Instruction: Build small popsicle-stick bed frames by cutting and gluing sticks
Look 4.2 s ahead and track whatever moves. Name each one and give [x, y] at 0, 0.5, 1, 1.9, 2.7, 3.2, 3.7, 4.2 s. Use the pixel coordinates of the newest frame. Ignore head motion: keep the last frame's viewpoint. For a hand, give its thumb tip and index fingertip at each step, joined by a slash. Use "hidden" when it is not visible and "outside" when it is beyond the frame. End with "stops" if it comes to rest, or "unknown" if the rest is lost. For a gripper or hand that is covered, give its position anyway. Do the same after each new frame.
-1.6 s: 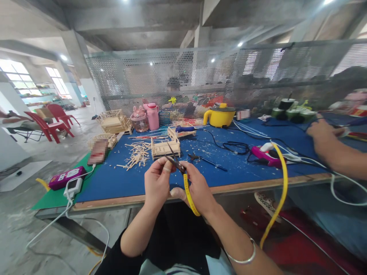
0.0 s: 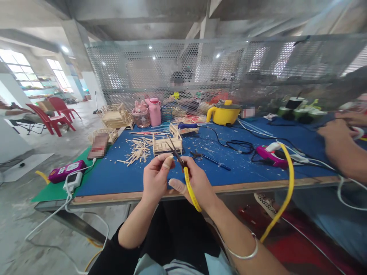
scissors with red and yellow handles: [185, 168] [183, 172] [182, 172] [190, 167] [187, 173] [188, 174] [188, 174] [212, 152]
short wooden stick: [173, 157] [172, 159] [172, 161] [172, 159] [173, 162] [174, 164] stops
left hand: [172, 158]/[173, 158] [171, 159]/[173, 159] [171, 161]/[174, 161] [171, 159]/[173, 160] [174, 163]/[177, 165] [175, 164]/[179, 165] [176, 162]/[179, 165] [175, 166]/[175, 169]
right hand: [170, 181]/[176, 162] [166, 187]/[175, 159] [165, 190]/[174, 160] [176, 174]/[179, 165] [174, 190]/[178, 162] [173, 201]/[176, 162] [173, 188]/[179, 167] [205, 157]/[214, 149]

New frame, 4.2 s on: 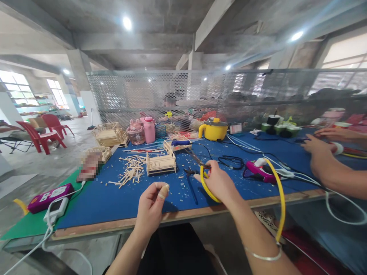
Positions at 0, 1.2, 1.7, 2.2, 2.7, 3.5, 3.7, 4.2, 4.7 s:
scissors with red and yellow handles: [203, 170] [210, 171] stops
left hand: [166, 187]/[167, 191] [151, 151]/[153, 160] [146, 158]/[149, 156] [150, 153]/[146, 146] [159, 156]/[159, 153] [162, 166]/[165, 157] [149, 148]/[150, 139] [152, 169]/[159, 149] [155, 165]/[159, 149]
right hand: [197, 175]/[204, 166] [166, 166]/[166, 169] [166, 184]/[168, 186] [168, 165]/[166, 170] [163, 163]/[165, 165] [166, 167]/[166, 169] [166, 164]/[166, 167] [162, 164]/[161, 165] [163, 164]/[160, 165]

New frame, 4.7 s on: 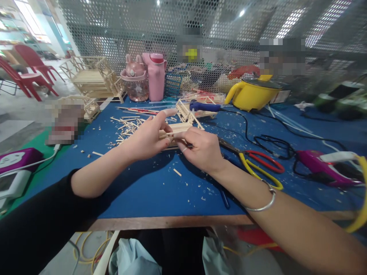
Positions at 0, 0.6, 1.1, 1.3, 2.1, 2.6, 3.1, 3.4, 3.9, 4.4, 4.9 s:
left hand: [166, 139]/[176, 113] [169, 137]/[179, 112] [170, 136]/[181, 110] [170, 137]/[180, 109] [170, 137]/[176, 107] [173, 142]/[179, 101] [169, 143]/[175, 102] [168, 143]/[172, 101] [168, 142]/[172, 102] [170, 141]/[172, 101] [176, 141]/[177, 104]
right hand: [181, 139]/[174, 140] [180, 140]/[175, 138] [180, 141]/[174, 141] [175, 138]/[172, 139] [179, 138]/[172, 101] [179, 141]/[173, 102] [178, 140]/[174, 103] [179, 142]/[172, 106] stops

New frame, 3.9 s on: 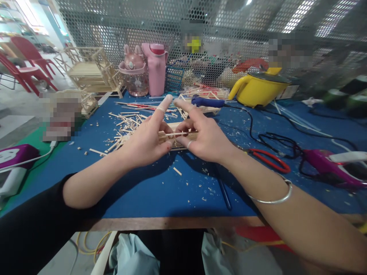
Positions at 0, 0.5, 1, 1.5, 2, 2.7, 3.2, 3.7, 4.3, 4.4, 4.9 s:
left hand: [168, 140]/[173, 96] [170, 139]/[173, 95] [177, 139]/[178, 98] [170, 142]/[175, 99] [172, 140]/[174, 98] [175, 140]/[172, 97] [170, 140]/[172, 97] [172, 146]/[184, 117] [155, 112]/[159, 118] [156, 112]/[161, 120] [158, 114]/[163, 122]
right hand: [181, 139]/[172, 100] [182, 139]/[175, 100] [180, 136]/[172, 99] [180, 135]/[173, 97] [180, 137]/[173, 98] [187, 136]/[179, 130] [179, 139]/[180, 141] [189, 134]/[185, 137] [219, 88]/[209, 86] [210, 93]/[208, 87] [202, 108]/[198, 102]

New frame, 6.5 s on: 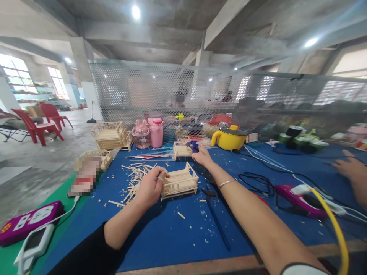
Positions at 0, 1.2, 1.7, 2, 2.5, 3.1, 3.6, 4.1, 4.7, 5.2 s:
blue hot glue gun: [194, 146] [189, 222] [187, 219] [185, 220] [184, 217] [185, 219] [184, 220] [185, 216] stops
right hand: [192, 156]/[191, 153] [203, 235]/[192, 213] [196, 232]/[191, 210] [199, 233]/[190, 213] [199, 232]/[188, 212] [201, 229]/[191, 211] [200, 230]/[189, 212] stops

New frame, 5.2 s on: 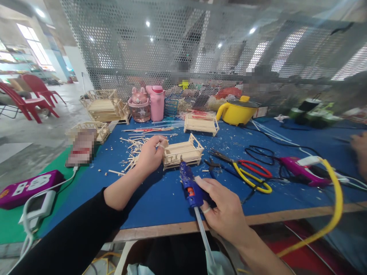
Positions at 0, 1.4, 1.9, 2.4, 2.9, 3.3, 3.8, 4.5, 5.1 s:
blue hot glue gun: [190, 184] [188, 187] [189, 188] [188, 185] [189, 185] [189, 185] [190, 185] [190, 184] [218, 121]
right hand: [206, 196]/[193, 179] [205, 195]/[194, 180] [204, 195]/[194, 181] [204, 195]/[193, 179] [207, 194]/[194, 178] [206, 194]/[194, 179] [207, 195]/[194, 178] [203, 194]/[193, 178] [219, 125]/[214, 117]

